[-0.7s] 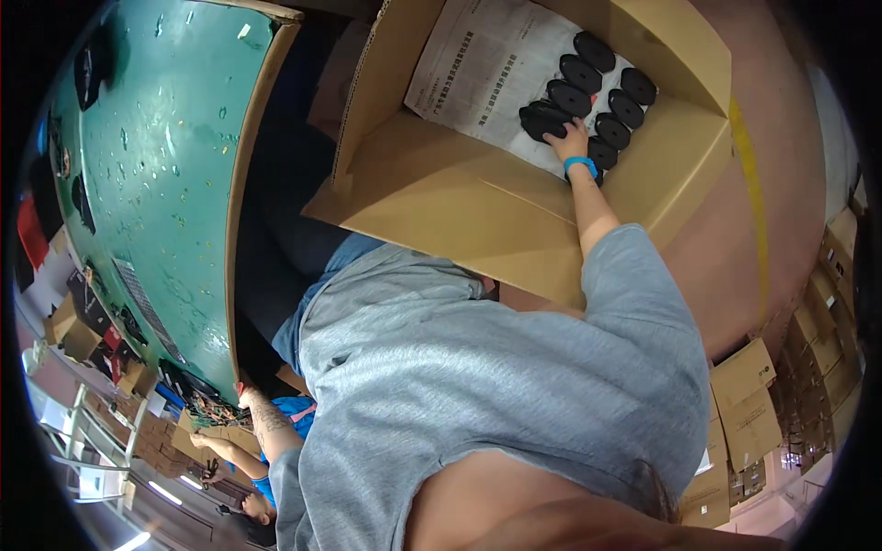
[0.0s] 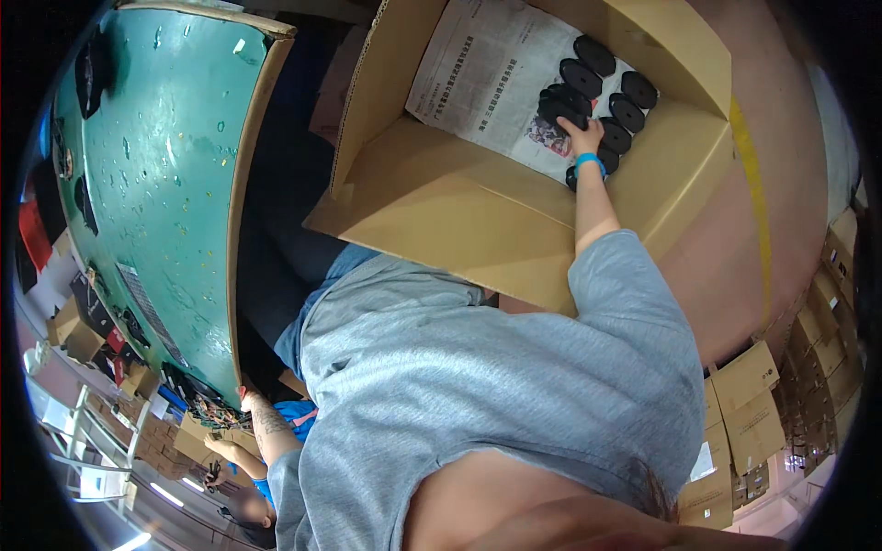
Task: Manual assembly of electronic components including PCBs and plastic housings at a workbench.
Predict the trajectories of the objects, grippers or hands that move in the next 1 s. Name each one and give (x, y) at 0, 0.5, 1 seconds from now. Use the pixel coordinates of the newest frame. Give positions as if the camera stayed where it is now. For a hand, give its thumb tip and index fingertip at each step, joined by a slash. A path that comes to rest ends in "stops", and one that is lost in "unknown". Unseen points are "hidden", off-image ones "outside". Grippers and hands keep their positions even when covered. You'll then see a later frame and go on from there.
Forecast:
stack of black oval plastic housings: (562, 106) (529, 88) (654, 163)
right hand: (549, 121)/(572, 119) (536, 100)/(553, 98) (560, 137)/(567, 143)

